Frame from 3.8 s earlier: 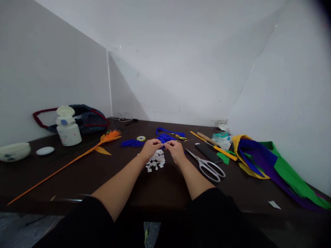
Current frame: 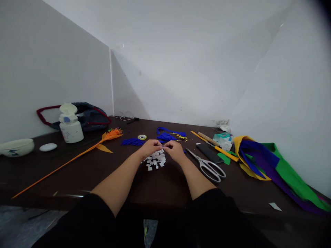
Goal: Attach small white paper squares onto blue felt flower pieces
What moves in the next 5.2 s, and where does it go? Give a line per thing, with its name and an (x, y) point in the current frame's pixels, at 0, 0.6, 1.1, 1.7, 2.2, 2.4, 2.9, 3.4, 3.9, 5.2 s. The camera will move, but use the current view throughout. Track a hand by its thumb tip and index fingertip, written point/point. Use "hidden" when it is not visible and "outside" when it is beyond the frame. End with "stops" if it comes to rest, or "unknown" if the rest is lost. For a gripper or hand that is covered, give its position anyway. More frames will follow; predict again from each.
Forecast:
rolled blue petal piece: (163, 146) (163, 147) (162, 146) (164, 145) (164, 140) (163, 141) (159, 144) (156, 145) (159, 149) (155, 144)
left hand: (162, 148)/(162, 149) (163, 149)/(162, 149) (163, 150)/(162, 149) (162, 147)/(161, 147) (165, 143)/(164, 143) (164, 144)/(163, 144) (159, 143)/(161, 149) (157, 145)/(158, 149) (161, 150)/(161, 151) (155, 146)/(154, 148)
right hand: (165, 147)/(164, 147) (164, 149)/(163, 149) (165, 149)/(163, 149) (166, 145)/(166, 144) (165, 141)/(163, 139) (165, 140)/(163, 140) (161, 143)/(159, 146) (159, 144)/(156, 144) (161, 149)/(158, 149) (156, 143)/(155, 144)

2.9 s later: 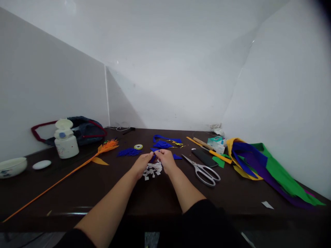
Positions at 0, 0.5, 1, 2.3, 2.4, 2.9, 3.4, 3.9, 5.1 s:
rolled blue petal piece: (154, 153) (151, 154) (154, 158) (151, 153) (151, 154) (151, 156) (155, 155) (152, 154) (144, 154)
left hand: (154, 152)/(157, 158) (152, 154)/(153, 158) (156, 158)/(156, 160) (151, 154)/(150, 157) (151, 155)/(150, 157) (151, 159)/(151, 158) (154, 157)/(155, 156) (152, 155)/(153, 155) (144, 154)/(146, 155)
right hand: (156, 152)/(155, 155) (154, 152)/(152, 153) (157, 158)/(154, 158) (152, 152)/(151, 153) (152, 154)/(151, 154) (154, 156)/(152, 158) (157, 155)/(156, 157) (155, 153)/(154, 157) (146, 153)/(146, 155)

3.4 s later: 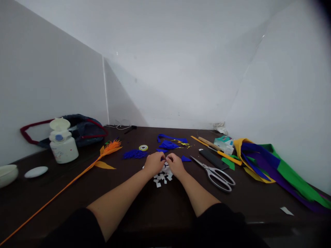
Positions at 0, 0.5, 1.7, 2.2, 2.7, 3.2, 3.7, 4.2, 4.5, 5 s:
rolled blue petal piece: (165, 158) (162, 157) (152, 157) (152, 154) (154, 153) (155, 153) (159, 150) (158, 149) (158, 150) (160, 152)
left hand: (164, 161)/(165, 160) (162, 159)/(163, 158) (153, 157)/(155, 158) (153, 154)/(156, 152) (154, 154)/(155, 153) (156, 155)/(157, 152) (157, 151)/(158, 154) (157, 150)/(159, 153) (159, 152)/(158, 154) (160, 153)/(159, 157)
right hand: (167, 158)/(166, 160) (165, 157)/(164, 160) (155, 156)/(154, 159) (157, 153)/(156, 156) (157, 153)/(156, 153) (159, 152)/(158, 151) (163, 148)/(161, 148) (159, 148)/(158, 150) (159, 149)/(159, 151) (162, 147)/(161, 149)

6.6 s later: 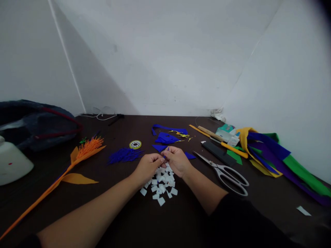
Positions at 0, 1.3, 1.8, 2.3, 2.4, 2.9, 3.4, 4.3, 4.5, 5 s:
left hand: (164, 158)/(166, 166) (164, 158)/(166, 166) (164, 159)/(166, 166) (164, 160)/(163, 167) (163, 161)/(162, 167) (161, 164)/(155, 167) (161, 167)/(155, 164) (161, 156)/(162, 166) (160, 157)/(160, 164) (160, 161)/(156, 163)
right hand: (164, 153)/(167, 156) (164, 151)/(167, 156) (166, 151)/(169, 156) (166, 150)/(172, 156) (166, 150)/(172, 157) (164, 152)/(169, 158) (164, 152)/(168, 158) (160, 154)/(165, 158) (160, 154)/(164, 158) (161, 153)/(160, 154)

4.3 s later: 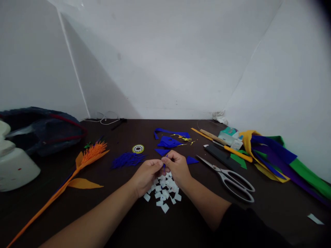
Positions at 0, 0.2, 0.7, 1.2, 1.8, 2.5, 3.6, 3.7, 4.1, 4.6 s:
left hand: (165, 161)/(166, 171) (164, 162)/(163, 169) (164, 166)/(160, 168) (167, 168)/(163, 169) (167, 169)/(165, 172) (166, 170)/(161, 172) (167, 169)/(160, 172) (167, 170)/(160, 171) (165, 162)/(164, 168) (165, 165)/(161, 169)
right hand: (163, 159)/(168, 163) (164, 159)/(167, 163) (165, 158)/(163, 158) (165, 155)/(172, 162) stops

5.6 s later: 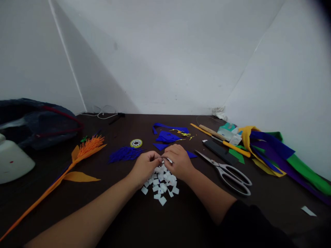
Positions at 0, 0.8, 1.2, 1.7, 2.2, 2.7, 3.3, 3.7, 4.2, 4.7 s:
rolled blue petal piece: (162, 159) (158, 162) (161, 162) (164, 161) (164, 160) (165, 161) (141, 150) hidden hidden hidden
blue triangular piece: (191, 154) (191, 154) (191, 154) (191, 154) (191, 154) (191, 154) (191, 154) (186, 155) (177, 153) (152, 156)
left hand: (162, 159)/(162, 163) (162, 155)/(163, 158) (164, 157)/(163, 163) (165, 164)/(163, 169) (164, 161)/(162, 168) (164, 163)/(161, 168) (142, 153)/(140, 156) (146, 154)/(147, 152) (158, 164)/(161, 158) (157, 155)/(155, 160)
right hand: (166, 160)/(162, 160) (173, 148)/(169, 145) (163, 156)/(164, 156) (166, 151)/(168, 155) (167, 153)/(168, 155) (167, 151)/(172, 158) (185, 145)/(184, 146) (189, 155)/(185, 149) (176, 150)/(176, 148) (161, 155)/(158, 151)

